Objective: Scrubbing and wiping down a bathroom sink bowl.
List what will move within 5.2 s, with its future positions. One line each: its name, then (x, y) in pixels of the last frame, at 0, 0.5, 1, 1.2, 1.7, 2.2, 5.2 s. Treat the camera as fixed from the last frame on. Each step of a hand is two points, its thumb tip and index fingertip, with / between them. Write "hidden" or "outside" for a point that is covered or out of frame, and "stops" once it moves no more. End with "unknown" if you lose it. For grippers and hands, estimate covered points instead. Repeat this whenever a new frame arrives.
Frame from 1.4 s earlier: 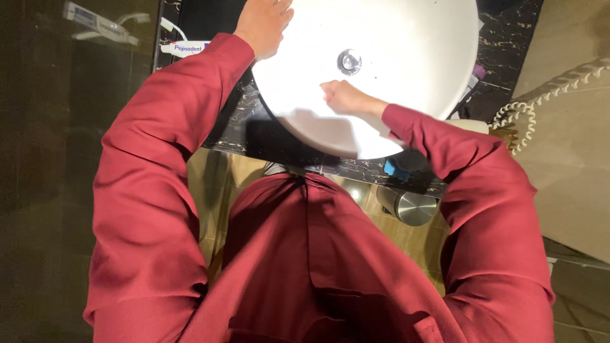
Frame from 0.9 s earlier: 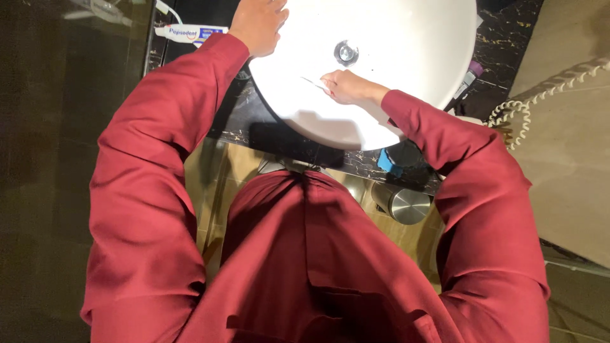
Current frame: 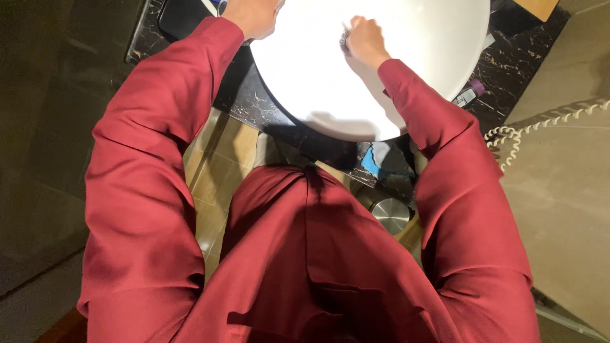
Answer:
small white toothbrush: (347, 28) (335, 34) (343, 65) (350, 58) hidden hidden hidden
right hand: (348, 39)/(352, 38) (345, 43)/(346, 41) (348, 71)/(347, 75) (355, 70)/(348, 72) (353, 62)/(354, 66) (369, 56)/(376, 61) (431, 87)/(433, 87)

